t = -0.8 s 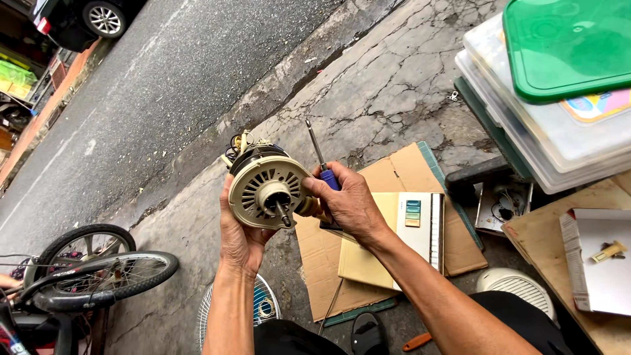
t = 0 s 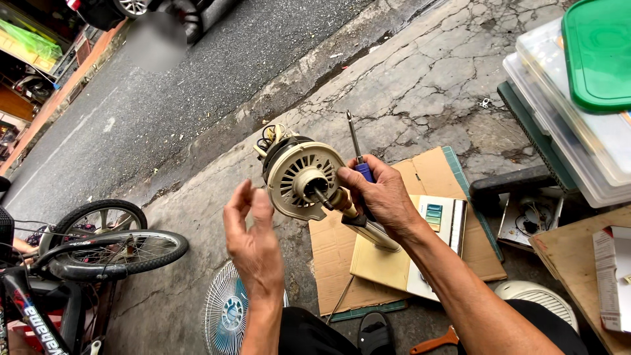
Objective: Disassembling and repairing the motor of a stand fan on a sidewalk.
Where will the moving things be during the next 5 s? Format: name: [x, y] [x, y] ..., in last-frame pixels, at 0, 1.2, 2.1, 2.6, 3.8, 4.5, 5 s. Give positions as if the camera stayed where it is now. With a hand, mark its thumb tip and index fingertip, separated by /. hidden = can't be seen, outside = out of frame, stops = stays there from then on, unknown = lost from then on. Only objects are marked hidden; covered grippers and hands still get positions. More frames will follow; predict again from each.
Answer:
cream stand fan with exposed motor: [307, 180] [304, 177] [232, 173] [235, 170] [247, 169] [248, 169] [253, 169]
blue-handled screwdriver: [360, 161] [355, 162] [311, 202] [301, 190] [290, 193] stops
left hand: [260, 191]/[252, 184] [281, 189]/[270, 185] [208, 176]/[201, 175] [211, 172]/[203, 167] [221, 174]/[216, 162] [222, 174]/[216, 162] [228, 175]/[222, 161]
right hand: [341, 169]/[346, 171] [335, 166]/[340, 170] [302, 215]/[305, 197] [312, 197]/[302, 178] [302, 203]/[283, 185] stops

